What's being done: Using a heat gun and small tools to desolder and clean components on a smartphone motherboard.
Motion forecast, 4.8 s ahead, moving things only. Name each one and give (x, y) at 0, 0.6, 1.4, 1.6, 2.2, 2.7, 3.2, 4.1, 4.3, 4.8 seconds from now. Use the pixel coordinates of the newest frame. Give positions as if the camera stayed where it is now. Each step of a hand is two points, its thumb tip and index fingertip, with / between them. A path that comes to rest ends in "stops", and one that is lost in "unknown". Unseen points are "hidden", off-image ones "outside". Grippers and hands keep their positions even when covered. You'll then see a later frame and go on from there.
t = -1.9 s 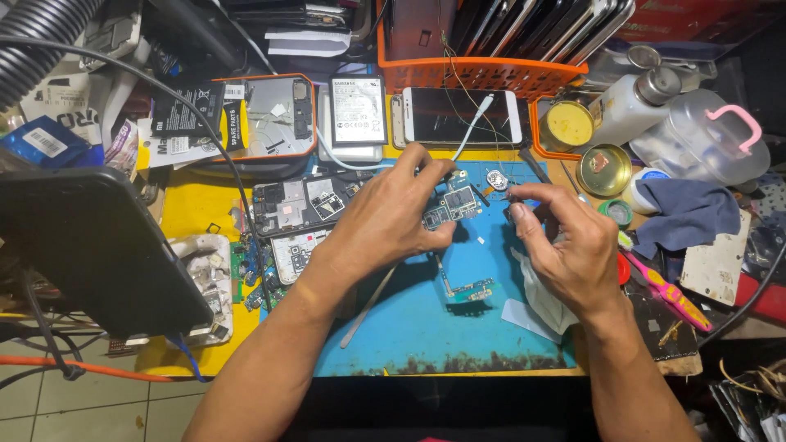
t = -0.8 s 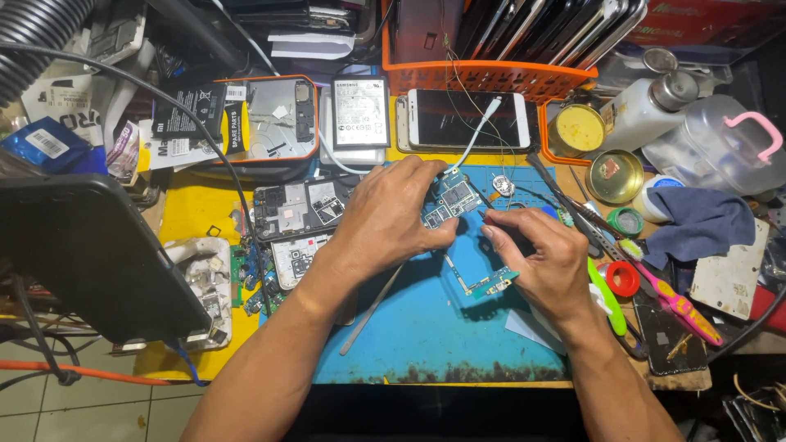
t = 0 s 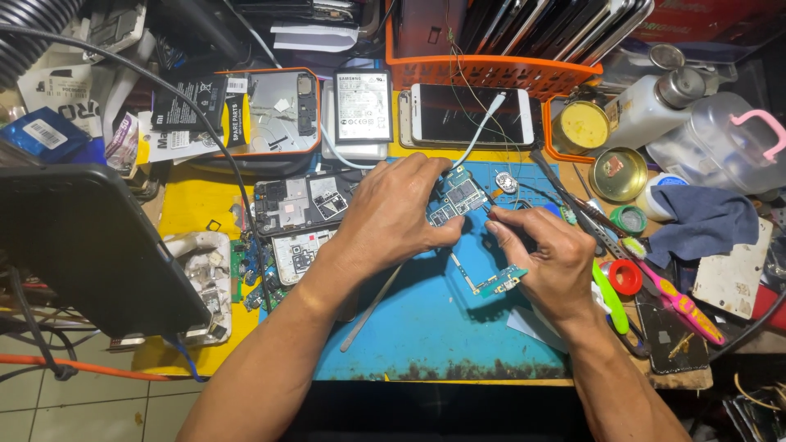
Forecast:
teal smartphone motherboard: (456, 204) (455, 202) (447, 190) (449, 191) (450, 185) (457, 190) stops
red alligator clip lead: (489, 207) (488, 207) (483, 197) (486, 203) (489, 192) (500, 193) (502, 196) hidden hidden hidden
black alligator clip lead: hidden hidden (539, 213) (540, 215) (499, 208) stops
left hand: (463, 219)/(446, 166) (465, 216)/(446, 165) (448, 204)/(436, 150) (453, 207)/(436, 155) (457, 196)/(439, 142) (470, 201)/(444, 148) (476, 205)/(447, 154) stops
right hand: (490, 221)/(492, 217) (490, 219)/(491, 209) (534, 260)/(541, 247) (554, 215)/(557, 214) (504, 217)/(507, 201) (503, 211)/(509, 197) (507, 211)/(509, 202) (508, 209)/(511, 201) (508, 208)/(511, 202) (497, 210)/(505, 201)

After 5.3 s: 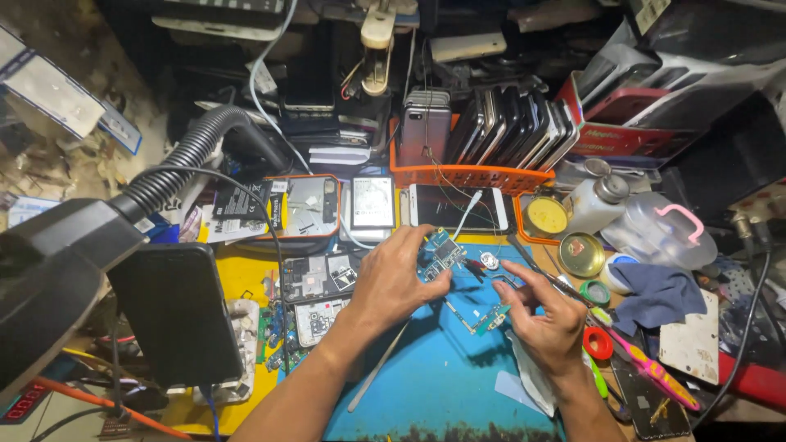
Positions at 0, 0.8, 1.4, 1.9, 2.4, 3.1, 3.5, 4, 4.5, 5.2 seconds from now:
teal smartphone motherboard: (441, 259) (453, 274) stops
left hand: (448, 272)/(433, 229) (454, 290)/(453, 237) (456, 287)/(447, 237) (452, 285)/(445, 236) (453, 284)/(446, 236) (450, 286)/(445, 240) stops
right hand: (498, 287)/(507, 264) (475, 272)/(471, 258) (471, 280)/(471, 260) (466, 281)/(476, 264) (464, 280)/(477, 266) (470, 284)/(477, 271) stops

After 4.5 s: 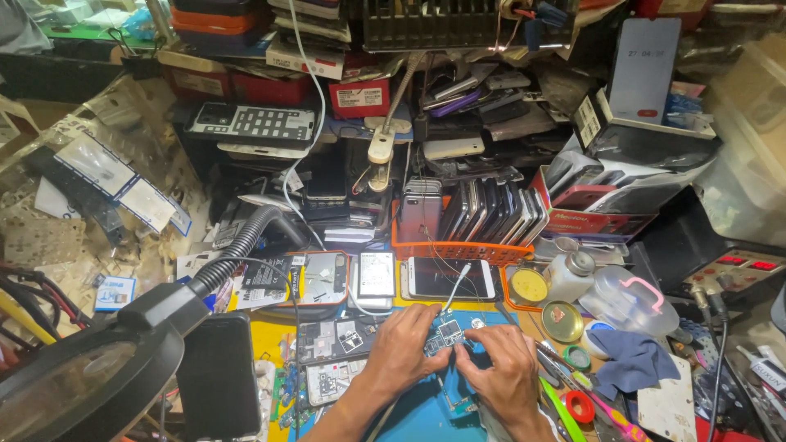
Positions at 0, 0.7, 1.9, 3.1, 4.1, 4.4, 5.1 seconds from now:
left hand: (444, 350)/(438, 309) (443, 349)/(438, 309) (443, 347)/(439, 307) (447, 349)/(440, 306) (444, 342)/(440, 300) (448, 338)/(439, 293) (450, 335)/(438, 289)
right hand: (460, 347)/(465, 336) (459, 348)/(465, 335) (460, 345)/(467, 336) (460, 349)/(467, 335) (460, 346)/(473, 318) (466, 348)/(474, 326) (462, 347)/(471, 340)

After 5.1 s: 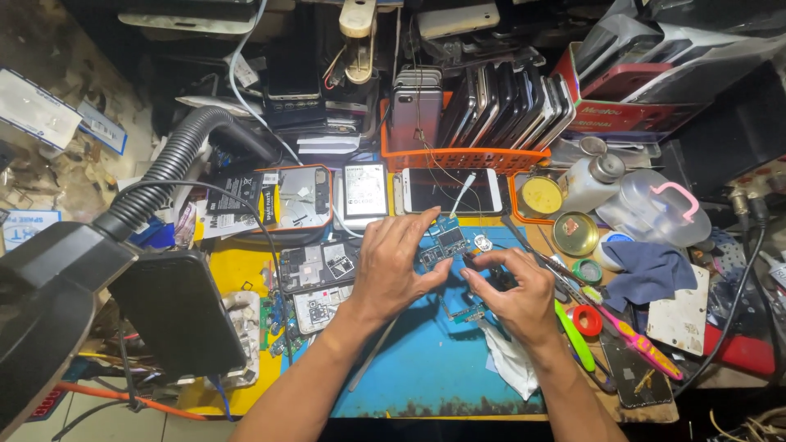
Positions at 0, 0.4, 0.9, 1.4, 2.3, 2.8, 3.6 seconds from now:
right hand: (465, 272)/(476, 264) (466, 269)/(472, 267) (466, 274)/(475, 272) (464, 277)/(476, 273) (461, 271)/(465, 261) (458, 280)/(460, 270) (461, 278)/(464, 272)

